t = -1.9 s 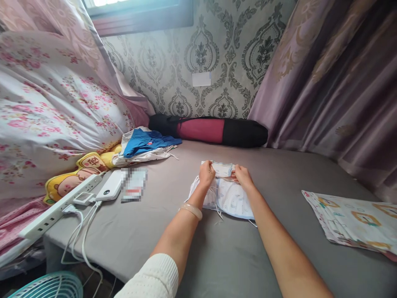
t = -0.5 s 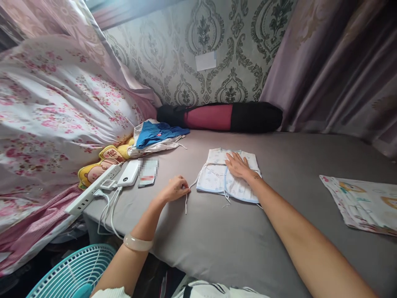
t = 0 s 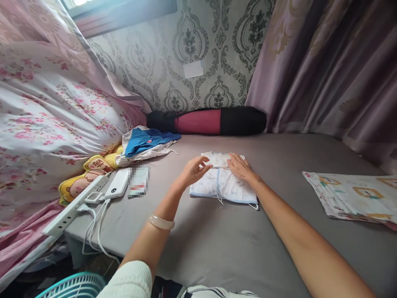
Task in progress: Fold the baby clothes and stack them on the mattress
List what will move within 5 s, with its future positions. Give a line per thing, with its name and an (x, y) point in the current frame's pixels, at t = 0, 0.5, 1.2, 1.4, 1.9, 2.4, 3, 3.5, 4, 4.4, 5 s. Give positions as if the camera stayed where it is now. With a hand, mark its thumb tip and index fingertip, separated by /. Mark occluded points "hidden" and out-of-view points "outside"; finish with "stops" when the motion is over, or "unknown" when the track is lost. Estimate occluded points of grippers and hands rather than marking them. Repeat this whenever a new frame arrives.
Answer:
left hand: (207, 164)/(207, 164) (219, 164)/(219, 160) (217, 157)/(216, 158) (209, 154)/(211, 154) (209, 153)/(209, 154) (214, 154)/(213, 153) (221, 160)/(218, 156) (221, 183)/(220, 173) (219, 188)/(218, 176) unknown
right hand: (229, 161)/(230, 155) (223, 165)/(222, 159) (226, 157)/(223, 157) (235, 153)/(232, 153) (235, 152)/(234, 153) (232, 154)/(232, 152) (224, 160)/(226, 155) (222, 182)/(221, 172) (223, 185)/(222, 174) unknown

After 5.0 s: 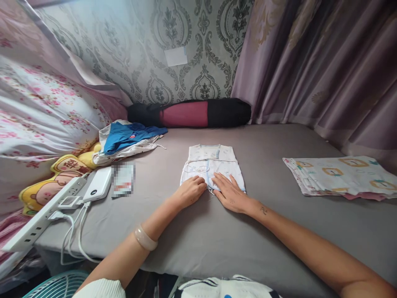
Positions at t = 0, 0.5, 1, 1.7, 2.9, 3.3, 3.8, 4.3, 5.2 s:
white baby shirt with blue trim: (212, 167) (212, 166) (212, 166) (216, 160) (218, 155) (217, 155) (217, 155) (218, 155) (212, 154)
left hand: (207, 188)/(206, 190) (206, 182)/(206, 184) (208, 183)/(209, 183) (207, 158)/(208, 161) (207, 149)/(208, 149) (207, 148)/(208, 149) (207, 147)/(208, 148) (205, 148)/(206, 146) (207, 153)/(207, 149)
right hand: (215, 190)/(211, 180) (214, 185)/(212, 184) (216, 183)/(214, 185) (236, 162)/(238, 167) (232, 147)/(234, 149) (233, 147)/(234, 149) (234, 147)/(235, 149) (235, 146)/(235, 148) (210, 155)/(208, 149)

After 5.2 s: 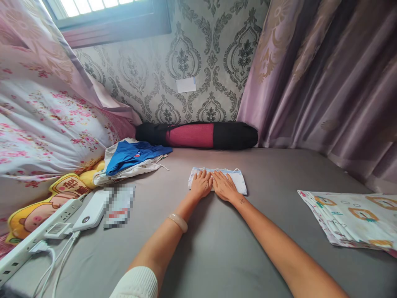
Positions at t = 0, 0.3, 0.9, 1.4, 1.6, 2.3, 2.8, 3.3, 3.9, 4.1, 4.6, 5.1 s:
left hand: (212, 179)/(211, 174) (211, 177)/(210, 172) (205, 177)/(202, 170) (201, 178)/(196, 171) (200, 178)/(196, 172) (208, 178)/(205, 171) (208, 179)/(206, 173) (206, 178)/(203, 171) (211, 178)/(209, 172) (213, 179)/(211, 174) (211, 178)/(211, 172) (191, 174)/(193, 169)
right hand: (214, 181)/(212, 173) (215, 180)/(212, 173) (224, 179)/(223, 172) (233, 181)/(234, 173) (234, 182)/(237, 173) (226, 180)/(228, 172) (224, 181)/(227, 174) (228, 180)/(230, 172) (222, 179)/(224, 172) (220, 180)/(222, 173) (217, 178)/(218, 172) (209, 179)/(211, 173)

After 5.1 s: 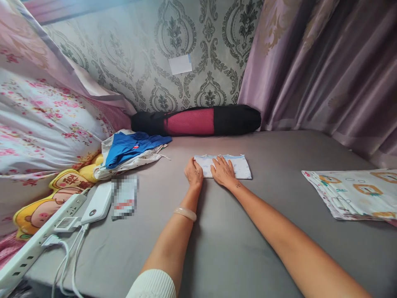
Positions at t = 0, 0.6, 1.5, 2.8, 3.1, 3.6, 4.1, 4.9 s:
left hand: (194, 162)/(195, 157) (186, 163)/(189, 158) (180, 163)/(182, 159) (180, 159)/(185, 158) (184, 157)/(191, 156) (197, 156)/(203, 155) (207, 163)/(209, 157) (218, 167)/(215, 161)
right hand: (213, 166)/(213, 160) (205, 166)/(207, 158) (197, 165)/(201, 157) (204, 164)/(204, 157) (204, 165)/(203, 157) (217, 162)/(216, 157) (216, 166)/(215, 160) (222, 164)/(223, 158)

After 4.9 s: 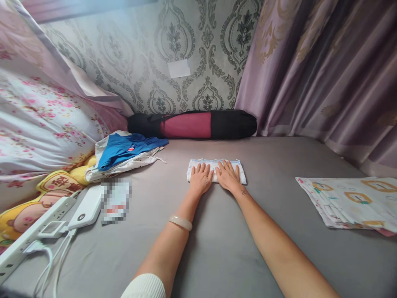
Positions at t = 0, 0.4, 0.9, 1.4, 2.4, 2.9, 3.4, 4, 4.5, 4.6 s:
white baby shirt with blue trim: (216, 171) (216, 171) (216, 171) (217, 171) (216, 171) (220, 165) (221, 157) (220, 170) (220, 180) (218, 180)
left hand: (213, 172)/(211, 166) (210, 169)/(207, 163) (206, 167)/(205, 161) (198, 163)/(203, 161) (196, 159)/(201, 157) (200, 159)/(199, 157) (195, 149)/(200, 148) (193, 171)/(199, 171) (188, 185)/(199, 183) (194, 178)/(203, 173)
right hand: (218, 168)/(219, 162) (224, 168)/(226, 161) (229, 166)/(232, 160) (233, 164)/(231, 162) (236, 164)/(232, 161) (245, 159)/(240, 156) (247, 154)/(240, 151) (250, 174)/(241, 173) (247, 180)/(240, 179) (239, 171)/(234, 171)

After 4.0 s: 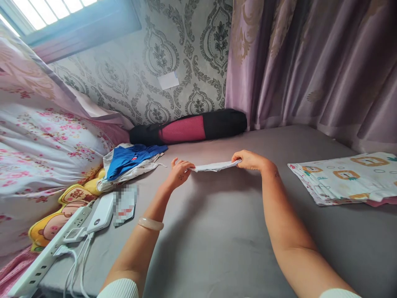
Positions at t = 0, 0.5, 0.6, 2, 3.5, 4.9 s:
white baby shirt with blue trim: (215, 166) (216, 176) stops
left hand: (189, 170)/(195, 169) (186, 183)/(196, 181) (191, 176)/(199, 171) (210, 174)/(209, 167) (195, 172)/(191, 167) (210, 175)/(207, 168)
right hand: (241, 166)/(233, 166) (238, 171)/(233, 172) (231, 165)/(227, 165) (213, 173)/(214, 165) (231, 169)/(236, 162) (216, 174)/(220, 166)

